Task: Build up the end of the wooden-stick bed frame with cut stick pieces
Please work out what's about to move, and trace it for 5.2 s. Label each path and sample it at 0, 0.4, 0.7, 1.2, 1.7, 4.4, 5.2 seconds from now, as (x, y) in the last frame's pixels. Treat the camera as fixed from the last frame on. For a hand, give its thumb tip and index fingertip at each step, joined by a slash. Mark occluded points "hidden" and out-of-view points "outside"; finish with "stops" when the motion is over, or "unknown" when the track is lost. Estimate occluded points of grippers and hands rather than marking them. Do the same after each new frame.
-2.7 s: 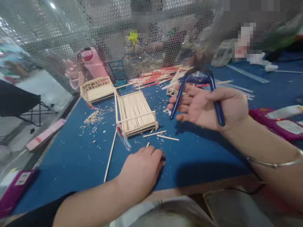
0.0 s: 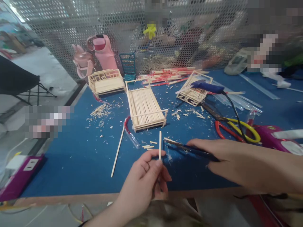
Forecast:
blue-handled cutting pliers: hidden hidden (180, 152) (178, 153) (177, 154) (172, 156) (171, 158)
thin wooden stick: (160, 146) (163, 150) (162, 150) (163, 151) (163, 152) (158, 150) (156, 153)
left hand: (167, 157)/(165, 155) (167, 160)/(168, 159) (166, 159)/(169, 159) (164, 157)/(171, 161) (164, 159)/(169, 170) (163, 157)/(163, 170) (156, 159)/(158, 187)

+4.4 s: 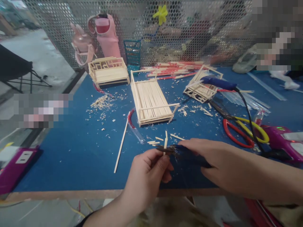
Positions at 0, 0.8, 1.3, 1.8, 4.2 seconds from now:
blue-handled cutting pliers: (180, 153) (179, 155) (179, 158) (183, 162) (244, 152)
thin wooden stick: (165, 146) (163, 149) (164, 158) (168, 156) hidden
thin wooden stick: (178, 137) (178, 137) (178, 137) (178, 137) (168, 120)
left hand: (173, 154)/(172, 167) (164, 156)/(166, 185) (163, 164)/(168, 185) (169, 163)/(174, 177) (171, 123)/(169, 124)
right hand: (202, 164)/(181, 158) (195, 169)/(186, 164) (198, 163)/(182, 154) (203, 177)/(188, 166) (232, 172)/(212, 144)

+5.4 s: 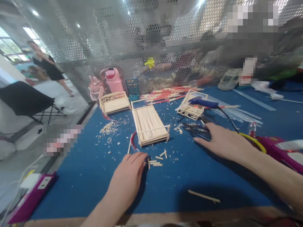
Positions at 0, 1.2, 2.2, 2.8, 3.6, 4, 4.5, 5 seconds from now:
blue-handled cutting pliers: (198, 130) (193, 139) stops
short cut stick piece: (166, 154) (168, 160) (152, 145) (147, 144) (150, 140) hidden hidden hidden
short cut stick piece: hidden hidden hidden hidden hidden hidden (160, 164) (155, 167)
right hand: (195, 137)/(203, 131) (169, 160)/(162, 162) (154, 142)/(151, 144) (151, 141)/(148, 143) (155, 140)/(149, 138) (160, 152)/(163, 156) (158, 156)/(160, 160) (155, 167)/(157, 169)

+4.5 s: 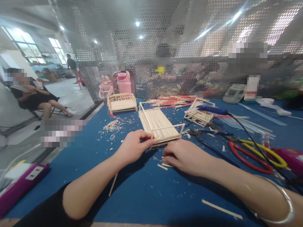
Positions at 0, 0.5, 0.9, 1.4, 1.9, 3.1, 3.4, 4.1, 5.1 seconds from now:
short cut stick piece: (167, 165) (160, 168) (165, 138) (158, 136) (156, 135) (157, 135) (157, 135) hidden hidden
left hand: (154, 140)/(155, 143) (154, 140)/(155, 142) (155, 140)/(154, 145) (154, 140)/(154, 145) (155, 140)/(156, 143) (156, 135)/(156, 139) (156, 135)/(156, 139) (147, 127)/(142, 138) (155, 156)/(158, 157)
right hand: (165, 156)/(166, 161) (161, 168)/(163, 170) (167, 133)/(166, 138) (162, 136)/(159, 139) (161, 135)/(155, 138) (159, 137)/(158, 136) (159, 137)/(164, 135) (158, 147)/(159, 149) (225, 145)/(231, 151)

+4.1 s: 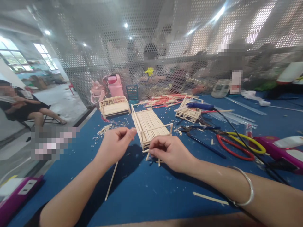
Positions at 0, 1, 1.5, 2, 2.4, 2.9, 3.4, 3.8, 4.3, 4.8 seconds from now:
scissors with red and yellow handles: (223, 134) (223, 134) (226, 135) (212, 144) (191, 158) (184, 153) (177, 163) (178, 166) (177, 168) (179, 171)
short cut stick piece: hidden hidden hidden (157, 156) (150, 154) (143, 146) (154, 151) (158, 155) (158, 159) (158, 160)
left hand: (138, 131)/(135, 142) (150, 158)/(153, 158) (151, 150)/(147, 165) (152, 148)/(155, 157) (147, 148)/(145, 162) (158, 150)/(147, 158) (155, 154)/(157, 170) (158, 162)/(166, 179) (158, 166)/(156, 189) (158, 166)/(157, 189)
right hand: (150, 149)/(151, 150) (213, 140)/(219, 145) (230, 143)/(226, 134) unknown

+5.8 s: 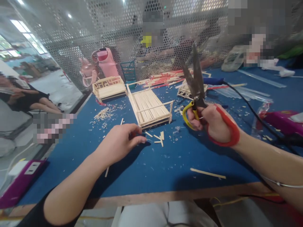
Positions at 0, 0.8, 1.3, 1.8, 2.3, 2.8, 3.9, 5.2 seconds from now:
scissors with red and yellow handles: (201, 102) (300, 50) (241, 76) (215, 99) (180, 129) (184, 124) (187, 122) (192, 113)
short cut stick piece: (161, 141) (161, 141) (161, 141) (162, 143) (156, 155) (149, 172) (149, 172) (174, 133)
right hand: (203, 107)/(192, 121) outside/(259, 75) (252, 80)/(212, 101) (216, 108)/(195, 117) (179, 147)/(176, 145) (171, 139)/(180, 134) (175, 135)/(185, 132) (172, 132)/(176, 129)

